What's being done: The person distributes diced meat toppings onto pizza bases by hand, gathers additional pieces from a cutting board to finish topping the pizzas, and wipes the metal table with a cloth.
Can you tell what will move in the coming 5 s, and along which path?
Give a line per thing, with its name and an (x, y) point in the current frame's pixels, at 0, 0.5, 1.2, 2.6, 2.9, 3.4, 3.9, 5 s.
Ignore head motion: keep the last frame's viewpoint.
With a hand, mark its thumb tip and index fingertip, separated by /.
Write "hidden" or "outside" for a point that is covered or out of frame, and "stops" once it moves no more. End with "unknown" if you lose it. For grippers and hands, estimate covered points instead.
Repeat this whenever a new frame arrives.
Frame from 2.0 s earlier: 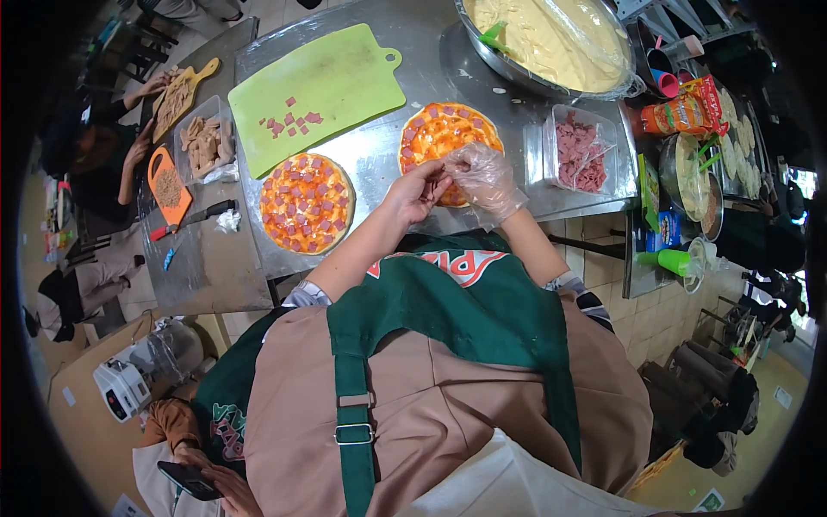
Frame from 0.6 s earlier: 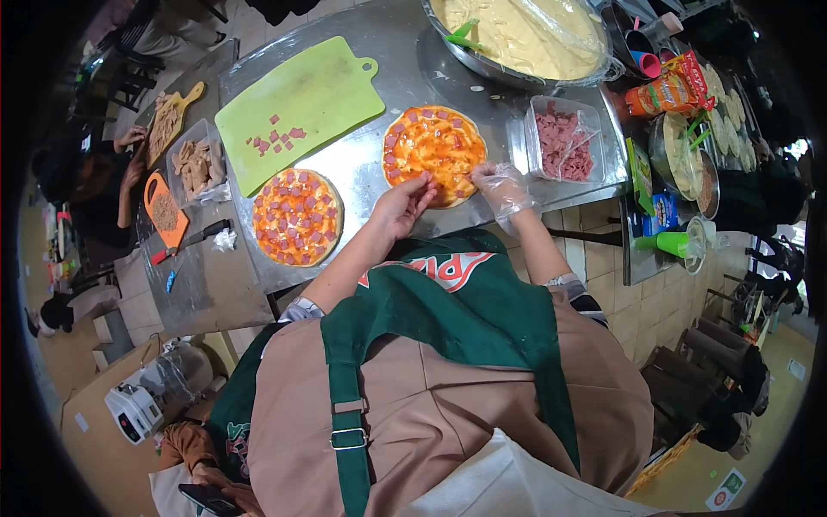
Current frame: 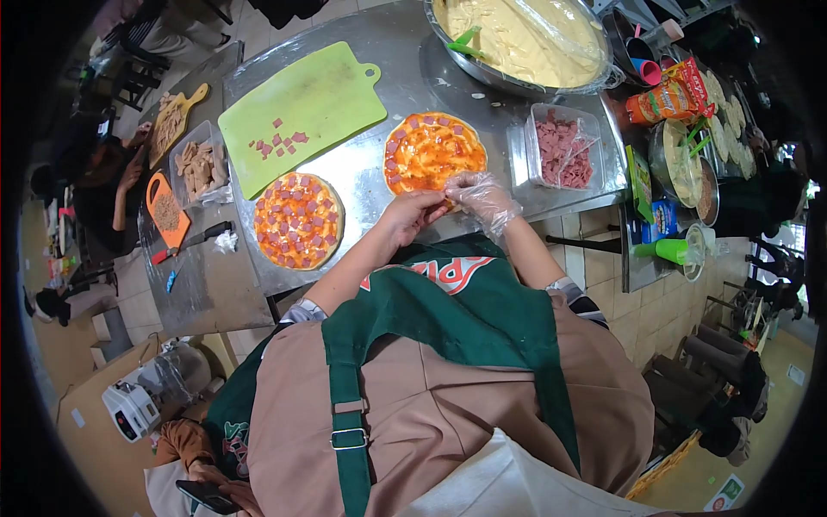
handful of diced pink meat: (415, 201) (414, 198) (414, 206) (409, 202) (403, 199) (396, 192) hidden hidden
left hand: (438, 192)/(444, 195) (389, 161)/(433, 169) (405, 176)/(434, 180) (407, 175)/(423, 174) (389, 167)/(417, 171) (377, 163)/(403, 167) (264, 141)/(280, 152) (231, 147)/(242, 135)
right hand: (449, 193)/(447, 188) (477, 167)/(481, 164) (457, 164)/(458, 171) (466, 151)/(465, 152) (477, 132)/(479, 139) (419, 168)/(416, 162) (411, 168)/(407, 164) (281, 151)/(277, 148)

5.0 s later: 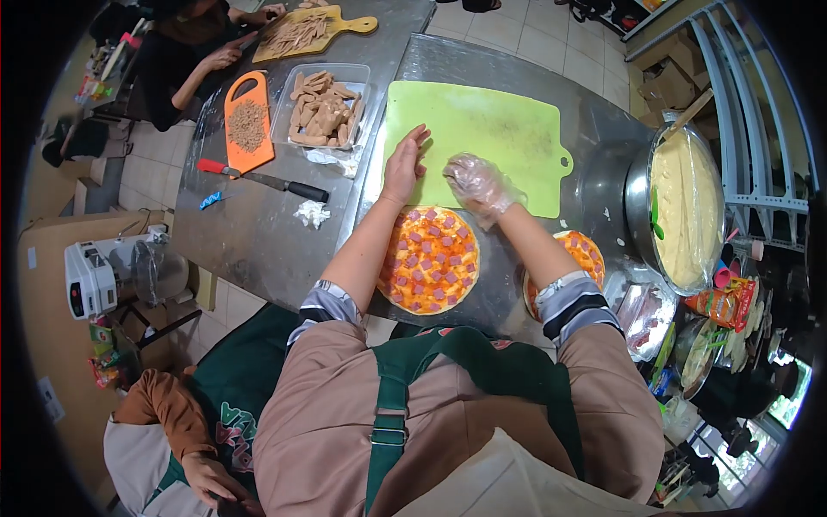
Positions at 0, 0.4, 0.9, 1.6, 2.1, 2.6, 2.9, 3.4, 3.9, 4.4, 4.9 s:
handful of diced pink meat: hidden hidden hidden hidden (450, 182) (448, 187) (491, 238) (508, 298) (501, 310) (523, 312) (509, 304)
pile of diced pink meat: (471, 179) (471, 179) hidden hidden (426, 160) stops
left hand: (410, 138)/(422, 129) (448, 155)/(448, 122) (439, 157)/(456, 120) (447, 159)/(452, 125) (442, 159)/(458, 163) (442, 166)/(453, 166) (503, 218)/(509, 218) (522, 279)/(525, 278) (509, 293)/(510, 288) (536, 295)/(538, 293) (496, 275)/(524, 280)
right hand: (454, 180)/(449, 171) (484, 190)/(486, 165) (479, 211)/(471, 191) (488, 206)/(486, 205) (489, 175)/(486, 169) (505, 216)/(504, 209) (526, 222)/(524, 219) (598, 263)/(594, 258) (566, 270)/(569, 266) (556, 295)/(551, 291) (543, 300)/(544, 288)

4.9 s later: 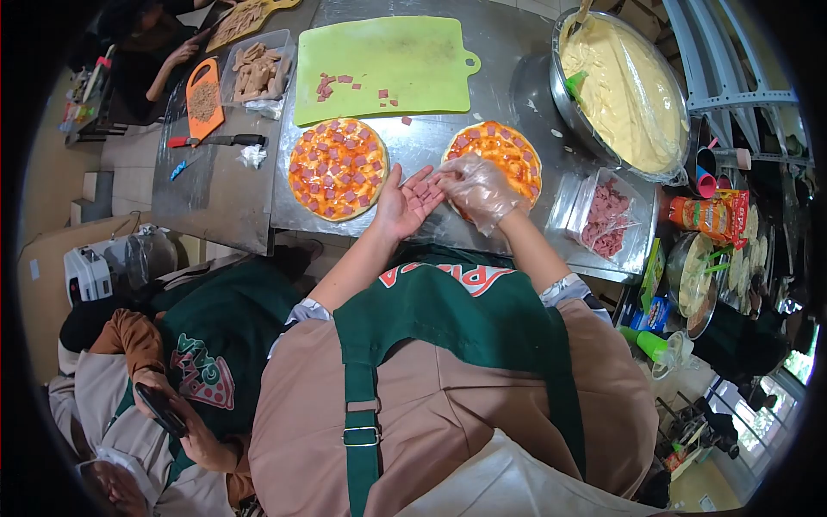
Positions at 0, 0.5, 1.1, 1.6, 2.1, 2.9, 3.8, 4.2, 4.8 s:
handful of diced pink meat: (419, 195) (431, 203) (404, 211) (406, 211) (404, 210) (412, 206) (411, 211) (414, 202) (377, 219)
left hand: (397, 165)/(432, 169) (435, 180)/(448, 181) (409, 188)/(421, 185) (409, 188)/(420, 185) (406, 189)/(417, 185) (415, 184)/(427, 184) (413, 188)/(425, 187) (411, 182)/(428, 177) (370, 197)/(387, 190)
right hand: (448, 180)/(449, 170) (456, 179)/(455, 177) (489, 146)/(494, 144) (506, 142)/(507, 144) (492, 144)/(496, 138) (524, 165)/(521, 163) (529, 168)/(519, 154) (524, 171)/(516, 161) (402, 134)/(403, 133)

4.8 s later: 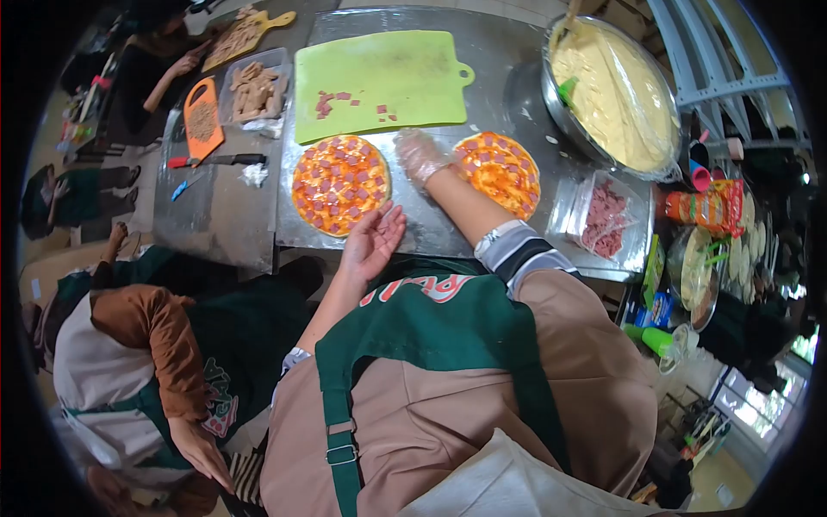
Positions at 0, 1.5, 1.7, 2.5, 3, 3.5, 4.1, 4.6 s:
handful of diced pink meat: (382, 233) (407, 238) (422, 235) (471, 229) (481, 242) (469, 239) (477, 240) (446, 236)
left hand: (375, 211)/(390, 205) (404, 213)/(417, 206) (418, 211)/(431, 206) (452, 190)/(490, 201) (484, 232)/(489, 235) (474, 222)/(478, 227) (485, 230)/(485, 231) (447, 220)/(455, 208)
right hand: (401, 149)/(402, 147) (474, 180)/(473, 178) (528, 178)/(526, 179) (495, 219)/(490, 211) (500, 234)/(498, 230) (523, 201)/(522, 200) (492, 229)/(490, 222) (503, 217)/(504, 213)

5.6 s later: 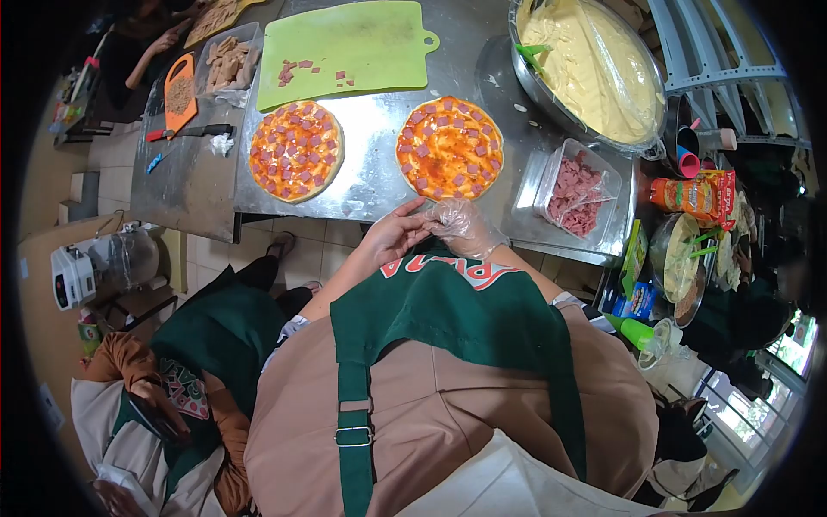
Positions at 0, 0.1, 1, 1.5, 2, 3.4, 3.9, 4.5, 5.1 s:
left hand: (420, 220)/(423, 201) (419, 221)/(422, 202) (364, 174)/(394, 169) (364, 176)/(396, 171) (334, 183)/(368, 167) (323, 182)/(361, 164) (339, 161)/(382, 145) (273, 127)/(290, 111) (249, 113)/(265, 98)
right hand: (430, 226)/(429, 219) (429, 227)/(428, 220) (439, 177)/(441, 170) (438, 170)/(438, 170) (430, 163)/(439, 161) (439, 142)/(440, 139) (386, 195)/(387, 188) (447, 131)/(452, 131) (445, 143)/(444, 141)

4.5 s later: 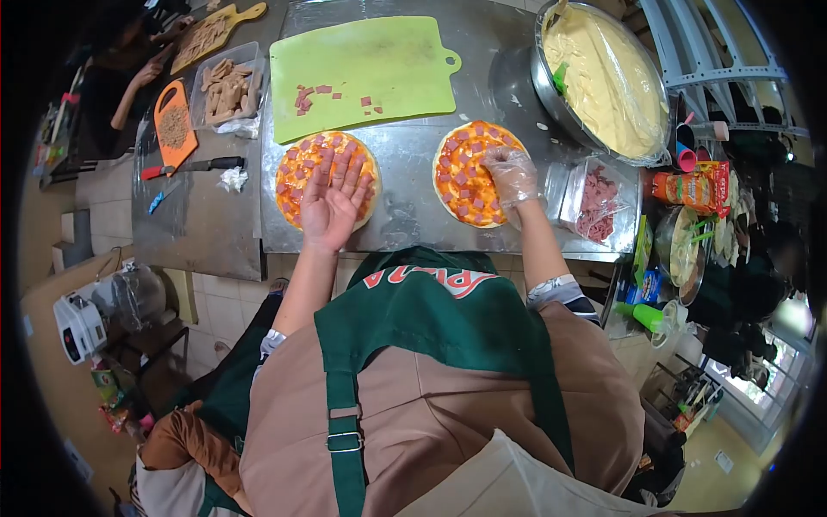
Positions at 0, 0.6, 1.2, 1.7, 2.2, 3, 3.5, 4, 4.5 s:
pile of diced pink meat: (310, 97) (310, 97) (310, 97) (303, 96) (311, 97) (271, 116) (274, 113) (295, 97) (281, 105)
left hand: (314, 170)/(331, 151) (279, 153)/(295, 135) (261, 117)/(266, 111) (290, 101)/(294, 96) (272, 107)/(276, 103) (258, 113)/(267, 106) (256, 110)/(272, 102) (272, 91)/(290, 82) (267, 100)/(276, 92)
right hand: (486, 161)/(489, 159) (484, 172)/(481, 168) (373, 111)/(379, 91) (307, 110)/(316, 88) (311, 102)/(310, 98) (292, 99)/(289, 92) (355, 111)/(342, 107) (311, 70)/(315, 75) (363, 103)/(368, 103)

